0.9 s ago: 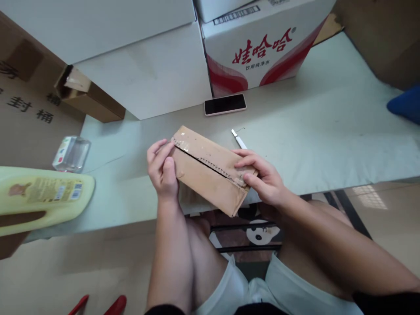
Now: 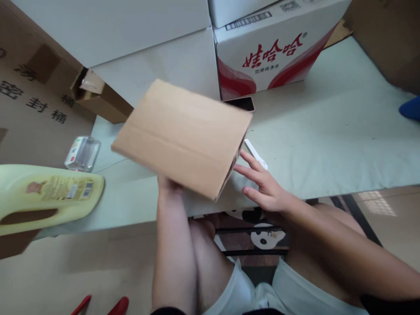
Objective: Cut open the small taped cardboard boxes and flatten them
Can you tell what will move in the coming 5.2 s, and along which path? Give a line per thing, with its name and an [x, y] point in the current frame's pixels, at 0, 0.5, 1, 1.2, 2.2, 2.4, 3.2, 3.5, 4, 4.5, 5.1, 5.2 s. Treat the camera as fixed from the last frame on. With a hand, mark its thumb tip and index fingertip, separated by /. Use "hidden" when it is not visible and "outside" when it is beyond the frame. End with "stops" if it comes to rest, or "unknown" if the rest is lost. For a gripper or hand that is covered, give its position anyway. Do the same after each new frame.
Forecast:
small taped cardboard box: [184, 137] [218, 127] [219, 133] [218, 132] [211, 166] [210, 166] [213, 146] stops
white utility knife: [256, 155] [256, 155] [256, 155] [255, 153] [251, 149] [253, 152] [262, 167] [270, 181] [268, 180] [280, 171] [289, 169] [286, 175]
right hand: [242, 190]/[228, 166] [246, 185]/[235, 160] [243, 177]/[234, 158] [244, 171]/[238, 149] [253, 161]/[254, 153] [257, 164]/[255, 150] unknown

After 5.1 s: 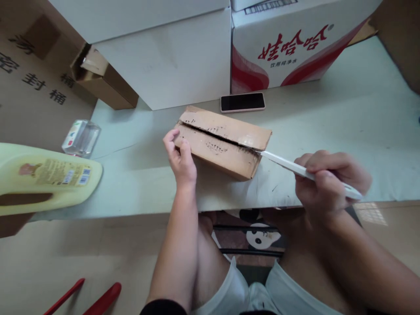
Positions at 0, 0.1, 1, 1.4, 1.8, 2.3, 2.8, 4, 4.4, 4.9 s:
small taped cardboard box: [222, 142] [223, 142] [221, 141] [220, 139] [223, 138] [227, 134] [231, 133] [226, 136] stops
white utility knife: [306, 172] [302, 179] [298, 164] [321, 161] [318, 150] [303, 144] [311, 147] [310, 156] [306, 152] [295, 153]
left hand: [184, 140]/[177, 132] [183, 140]/[177, 132] [193, 165]/[190, 147] [223, 163]/[228, 154] [225, 157]/[230, 155] [248, 138]/[249, 129] [248, 137]/[252, 136] [241, 144]/[246, 142] [239, 147]/[246, 149] [238, 148]/[245, 151]
right hand: [312, 170]/[304, 176] [300, 178]/[294, 181] [334, 155]/[303, 164] [366, 150]/[333, 165] [378, 137]/[336, 152] [349, 126]/[317, 144] [346, 145]/[330, 151] [328, 154]/[320, 155] [331, 152]/[321, 153] [302, 151]/[303, 154]

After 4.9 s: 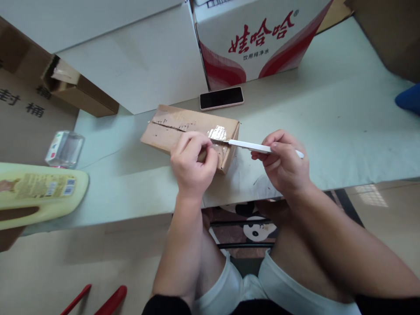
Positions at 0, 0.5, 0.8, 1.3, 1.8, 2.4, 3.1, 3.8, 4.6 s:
white utility knife: [260, 148] [259, 148] [270, 140] [265, 143] [257, 148] [256, 150] [249, 156] [255, 156] [257, 148]
left hand: [206, 148]/[212, 151] [207, 146]/[215, 146] [210, 146]/[211, 138] [210, 139]/[215, 138] [207, 142]/[210, 144] [206, 141]/[208, 146] [205, 141]/[208, 146] [206, 142]/[209, 147] [200, 147]/[203, 150]
right hand: [266, 146]/[267, 148] [265, 145]/[268, 148] [297, 132]/[288, 143] [296, 132]/[280, 145] [299, 136]/[257, 146] [263, 154]/[255, 149] [252, 160]/[248, 154] [258, 160]/[254, 155] [256, 150]/[253, 145]

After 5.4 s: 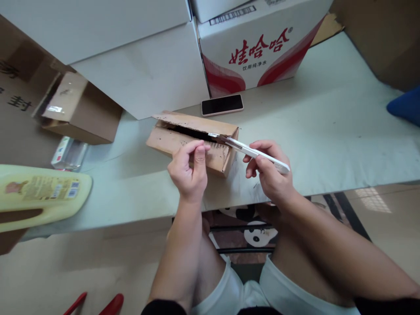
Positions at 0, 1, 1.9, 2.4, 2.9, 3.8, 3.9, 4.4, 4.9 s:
left hand: [200, 149]/[203, 143] [200, 154]/[205, 159] [203, 150]/[207, 150] [205, 151]/[206, 147] [207, 150]/[207, 144] [203, 151]/[207, 153] [203, 153]/[207, 155] [198, 155]/[205, 150] [260, 211]/[267, 214]
right hand: [255, 156]/[250, 151] [254, 156]/[248, 152] [253, 158]/[248, 153] [252, 158]/[248, 154] [251, 159]/[247, 153] stops

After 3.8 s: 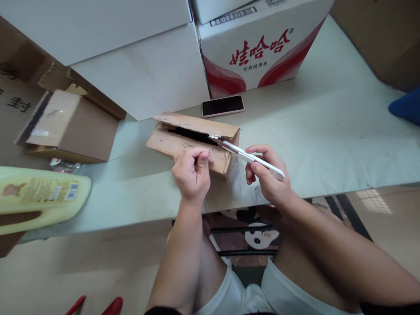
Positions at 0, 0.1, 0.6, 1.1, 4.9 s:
small taped cardboard box: [194, 142] [194, 142] [194, 142] [194, 142] [227, 131]
white utility knife: [251, 157] [250, 158] [251, 159] [251, 157] [266, 172]
left hand: [204, 153]/[208, 154] [204, 154]/[208, 156] [199, 156]/[206, 151] [263, 213]/[270, 217] [176, 149]/[185, 150]

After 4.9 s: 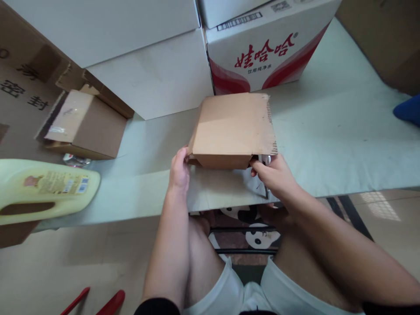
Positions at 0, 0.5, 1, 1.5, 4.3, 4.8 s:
small taped cardboard box: [231, 131] [216, 133] [218, 137] [222, 143] hidden [245, 204]
white utility knife: [267, 171] [264, 175] [266, 178] [272, 175] hidden [290, 145]
left hand: [182, 147]/[191, 149] [164, 149]/[183, 139] [159, 151]/[174, 149] [171, 157]/[180, 156] unknown
right hand: [248, 162]/[252, 159] [242, 161]/[246, 155] [255, 154]/[254, 159] [263, 149]/[264, 157] unknown

